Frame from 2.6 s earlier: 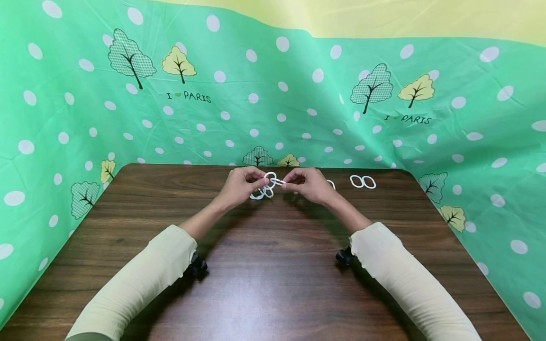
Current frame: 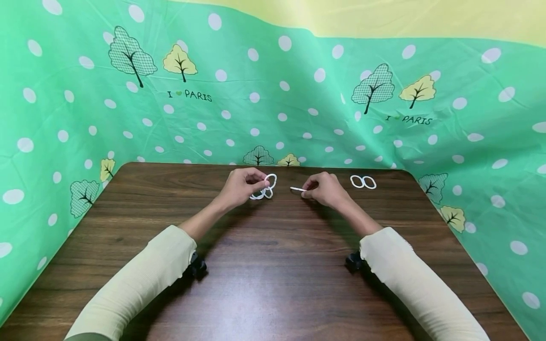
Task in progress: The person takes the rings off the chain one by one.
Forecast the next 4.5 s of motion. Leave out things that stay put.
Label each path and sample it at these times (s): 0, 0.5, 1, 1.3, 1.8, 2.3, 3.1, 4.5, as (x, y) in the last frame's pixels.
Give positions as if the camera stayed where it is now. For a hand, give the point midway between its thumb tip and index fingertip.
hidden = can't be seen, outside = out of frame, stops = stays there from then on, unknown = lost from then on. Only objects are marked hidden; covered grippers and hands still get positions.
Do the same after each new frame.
white plastic ring: (299, 189) (306, 188) (315, 187) (323, 186) (331, 185) (331, 184) hidden hidden
right hand: (311, 193) (319, 195) (329, 196) (335, 195) (341, 192) (342, 190) (326, 186) (294, 180)

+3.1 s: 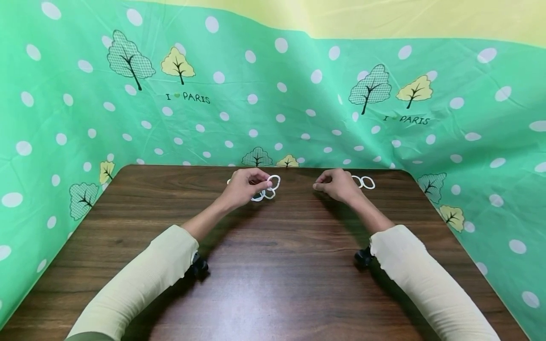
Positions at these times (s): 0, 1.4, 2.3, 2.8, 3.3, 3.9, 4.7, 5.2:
right hand: (324, 186) (293, 181) (282, 182) (282, 181) (285, 180) (288, 180) (291, 184) (295, 187)

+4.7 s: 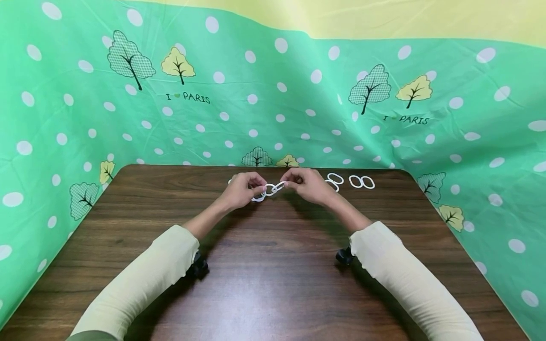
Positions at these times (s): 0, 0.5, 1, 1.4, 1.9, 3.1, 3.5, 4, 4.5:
white plastic ring: (278, 188) (281, 188) (280, 188) (280, 191) (282, 192) (304, 193) (310, 192) (317, 192) (321, 194)
right hand: (291, 184) (295, 187) (295, 186) (293, 186) (293, 185) (312, 184) (320, 183) (328, 185) (332, 188)

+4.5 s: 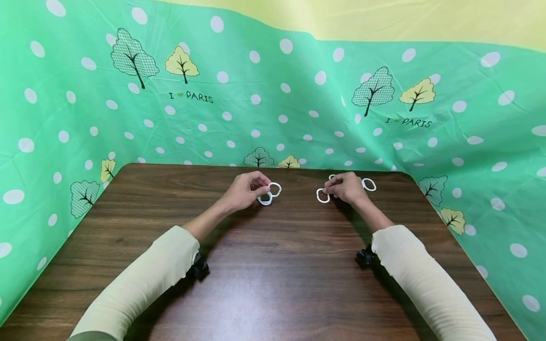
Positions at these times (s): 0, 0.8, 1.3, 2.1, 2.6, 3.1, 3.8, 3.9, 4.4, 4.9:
right hand: (334, 190) (319, 188) (302, 185) (288, 179) (285, 177) (286, 173) (291, 173) stops

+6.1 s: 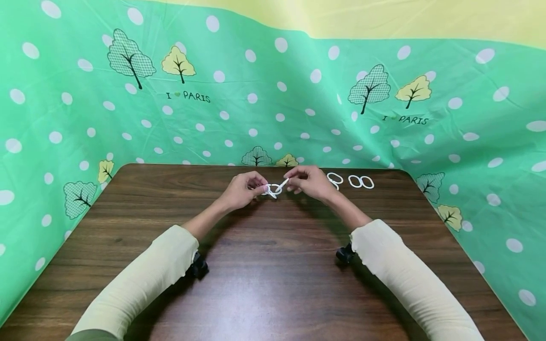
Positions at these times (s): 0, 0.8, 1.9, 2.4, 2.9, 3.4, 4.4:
white plastic ring: (282, 186) (276, 186) (276, 188) (279, 190) (286, 189) (296, 189) (303, 192)
right hand: (295, 179) (287, 180) (283, 182) (286, 181) (295, 180) (306, 182) (315, 185)

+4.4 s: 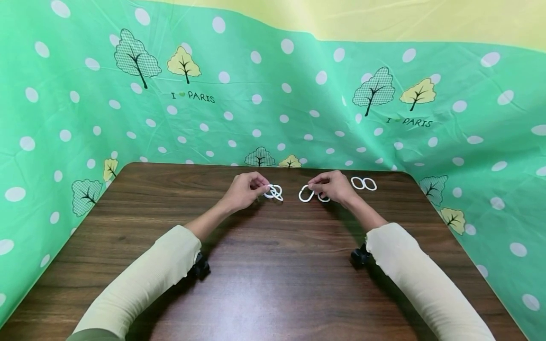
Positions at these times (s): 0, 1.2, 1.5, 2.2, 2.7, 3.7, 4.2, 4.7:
right hand: (318, 186) (318, 186) (311, 187) (293, 187) stops

